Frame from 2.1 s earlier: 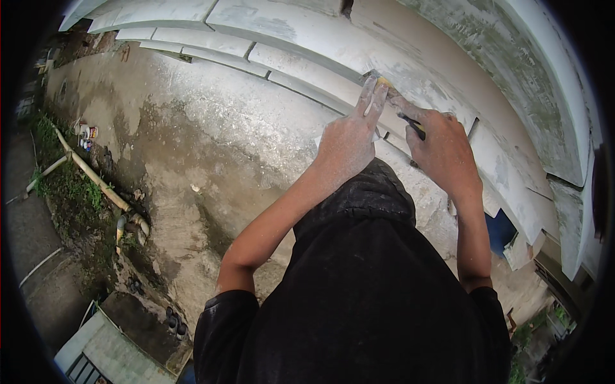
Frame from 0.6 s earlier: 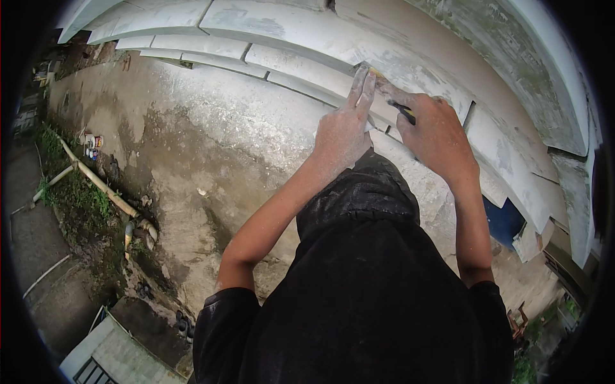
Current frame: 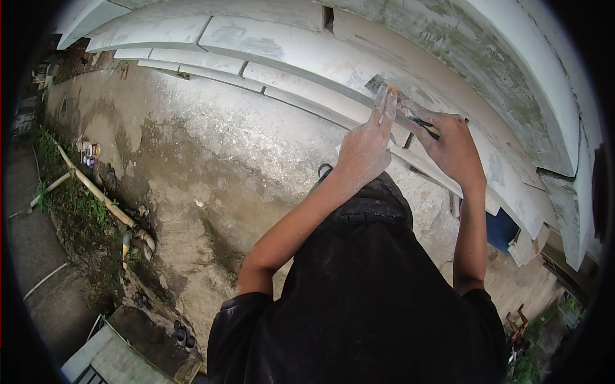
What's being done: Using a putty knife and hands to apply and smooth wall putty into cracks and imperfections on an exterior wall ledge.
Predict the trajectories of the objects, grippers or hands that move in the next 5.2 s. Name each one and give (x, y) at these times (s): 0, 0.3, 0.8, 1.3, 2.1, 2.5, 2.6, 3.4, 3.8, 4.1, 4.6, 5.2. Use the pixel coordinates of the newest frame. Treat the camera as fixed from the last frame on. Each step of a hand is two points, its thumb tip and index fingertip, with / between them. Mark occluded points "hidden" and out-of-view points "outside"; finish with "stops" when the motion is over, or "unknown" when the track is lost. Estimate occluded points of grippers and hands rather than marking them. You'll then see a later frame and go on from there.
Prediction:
putty knife with yellow and black handle: (404, 106) (377, 89) (419, 128) (417, 143) (443, 135) (441, 137) (428, 135) (370, 140) (420, 113) (412, 109) (389, 99) (389, 95)
small white sheet: (339, 150) (352, 122) hidden hidden hidden (317, 122) (254, 124) (269, 173) (280, 118) (278, 123) (308, 135) (346, 153)
left hand: (378, 145)/(390, 91) (345, 127)/(354, 76) (326, 93)/(341, 51) (349, 141)/(382, 117) (334, 127)/(349, 88) (357, 110)/(376, 75) (282, 99)/(284, 60) (298, 148)/(289, 109) (314, 90)/(324, 52) (304, 98)/(304, 55) (329, 130)/(327, 87) (373, 124)/(365, 79)
right hand: (417, 130)/(412, 109) (394, 110)/(390, 94) (425, 155)/(428, 130) (423, 173)/(426, 143) (448, 163)/(456, 140) (443, 164)/(452, 142) (433, 162)/(442, 139) (382, 167)/(384, 140) (425, 140)/(435, 114) (423, 134)/(425, 104) (408, 123)/(400, 94) (405, 115)/(394, 96)

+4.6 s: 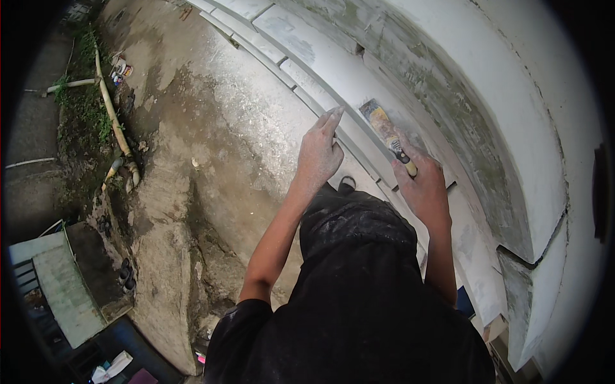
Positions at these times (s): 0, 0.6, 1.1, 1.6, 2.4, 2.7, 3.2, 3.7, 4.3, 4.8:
putty knife with yellow and black handle: (388, 135) (390, 133) (383, 118) (371, 100) (373, 101) (396, 137) (391, 133) (390, 129) (393, 130) (388, 124)
small white sheet: (306, 140) (331, 168) (329, 162) (324, 149) (316, 147) (333, 172) (328, 168) stops
left hand: (326, 143)/(340, 105) (367, 154)/(375, 110) (367, 150)/(370, 108) (364, 131)/(362, 91) (356, 132)/(360, 89) (369, 162)/(381, 116) (367, 154)/(374, 112) (370, 148)/(373, 111) (367, 151)/(375, 111) (364, 151)/(372, 106)
right hand: (396, 163)/(401, 135) (396, 155)/(393, 135) (395, 148)/(388, 119) (386, 131)/(379, 106) (384, 127)/(378, 103) (405, 160)/(402, 138) (399, 155)/(393, 129) (400, 157)/(393, 127) (404, 154)/(403, 138) (400, 147)/(399, 130)

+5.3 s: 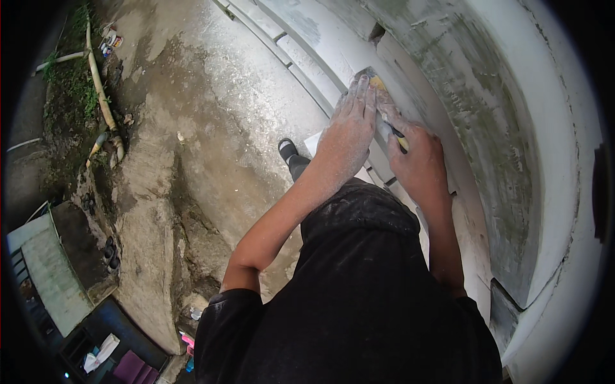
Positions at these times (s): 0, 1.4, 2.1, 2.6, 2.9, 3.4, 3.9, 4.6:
putty knife with yellow and black handle: (385, 108) (374, 85) (389, 129) (382, 120) (378, 117) (363, 93) (406, 127) (419, 139)
small white sheet: (313, 143) (304, 124) (310, 155) (303, 147) (301, 145) (289, 124) (271, 109) (248, 90)
left hand: (358, 125)/(365, 85) (349, 111)/(356, 71) (352, 151)/(372, 104) (346, 137)/(363, 97) (342, 131)/(361, 92) (329, 115)/(349, 75) (324, 87)/(346, 50) (297, 78)/(323, 45)
right hand: (395, 141)/(390, 114) (382, 113)/(380, 94) (395, 151)/(400, 137) (387, 139)/(392, 130) (383, 131)/(386, 129) (376, 114)/(372, 110) (408, 153)/(410, 146) (422, 170)/(428, 154)

